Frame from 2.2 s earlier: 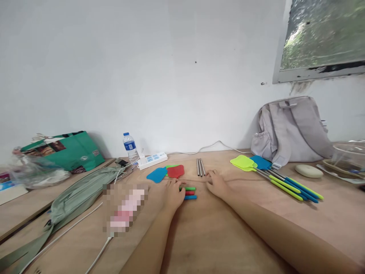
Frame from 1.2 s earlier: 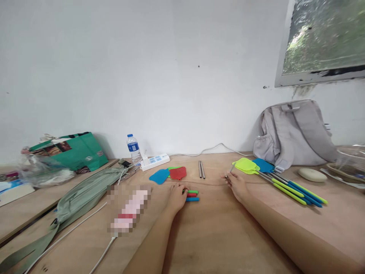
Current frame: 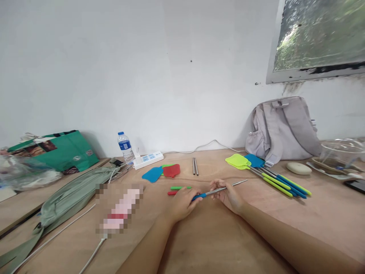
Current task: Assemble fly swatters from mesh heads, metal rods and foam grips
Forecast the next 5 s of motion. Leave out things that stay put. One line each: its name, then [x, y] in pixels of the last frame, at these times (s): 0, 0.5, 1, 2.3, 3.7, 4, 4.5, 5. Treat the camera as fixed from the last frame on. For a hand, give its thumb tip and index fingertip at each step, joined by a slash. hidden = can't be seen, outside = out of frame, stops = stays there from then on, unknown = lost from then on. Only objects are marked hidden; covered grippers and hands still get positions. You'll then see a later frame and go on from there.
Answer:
telescopic metal rod: [225, 188] [229, 195] [227, 189] [231, 181] [222, 183] [221, 183] [223, 187] [223, 189]
blue foam grip: [197, 197] [206, 203] [208, 197] [220, 194] hidden hidden [263, 186] [262, 189]
blue mesh swatter head: [152, 174] [152, 174] [152, 174] [158, 167] [195, 187] stops
left hand: [201, 198]/[203, 198] [213, 205]/[210, 205] [214, 200]/[212, 198] [149, 169]/[151, 169] [189, 181]/[189, 181] [188, 181]/[188, 180] [198, 189]/[190, 179] [199, 190]/[189, 180]
right hand: [219, 183]/[213, 185] [214, 194]/[211, 199] [213, 189]/[212, 195] [218, 179]/[223, 184] [230, 189]/[219, 181] [230, 189]/[220, 181] [228, 190]/[222, 186] [226, 191]/[226, 191]

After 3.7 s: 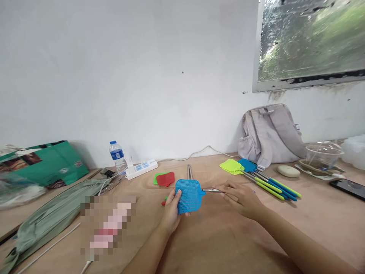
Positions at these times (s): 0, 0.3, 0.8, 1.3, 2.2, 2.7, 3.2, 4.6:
telescopic metal rod: [216, 190] [215, 190] [217, 194] [217, 196] [215, 194] [218, 200] [215, 191] [207, 193]
blue foam grip: hidden hidden [255, 191] [254, 194] [255, 197] [257, 192] [258, 200] hidden
blue mesh swatter head: [189, 196] [187, 195] [188, 196] [188, 196] [186, 191] [187, 204] [186, 186] [161, 195]
left hand: [183, 190]/[183, 190] [182, 190]/[183, 189] [192, 198]/[184, 187] [193, 199]/[184, 189] [189, 197]/[198, 186] [190, 200]/[187, 206] [171, 184]/[162, 182] [182, 197]/[183, 198]
right hand: [224, 196]/[213, 188] [224, 196]/[214, 188] [222, 197]/[216, 193] [220, 198]/[220, 198] [219, 197]/[218, 196] [225, 202]/[219, 199] [221, 194]/[217, 192] [231, 192]/[224, 189]

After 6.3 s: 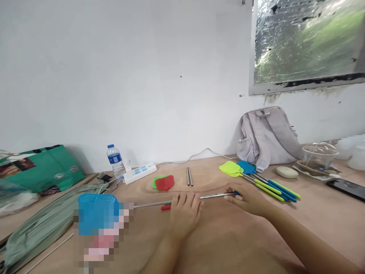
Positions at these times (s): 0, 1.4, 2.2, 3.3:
telescopic metal rod: [182, 201] [176, 194] [178, 193] [204, 181]
blue foam grip: [238, 193] hidden hidden [277, 183]
blue mesh swatter head: [99, 213] [67, 206] [66, 207] [109, 180]
left hand: [200, 201]/[199, 196] [156, 196]/[157, 198] [154, 196]/[153, 199] [142, 187]/[136, 176]
right hand: [228, 197]/[227, 195] [251, 188]/[248, 187] [254, 186]/[254, 184] [268, 181]/[273, 184]

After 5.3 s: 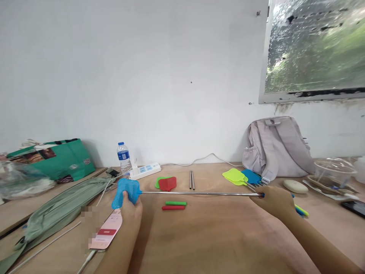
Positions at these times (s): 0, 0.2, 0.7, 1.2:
telescopic metal rod: [200, 193] [194, 197] [191, 192] [229, 158]
blue foam grip: [263, 196] [242, 207] [241, 206] [221, 230]
blue mesh swatter head: [127, 192] [135, 187] [128, 175] [234, 101]
right hand: [251, 196]/[259, 203] [237, 207]/[244, 213] [229, 207]/[233, 211] [223, 202]/[219, 210]

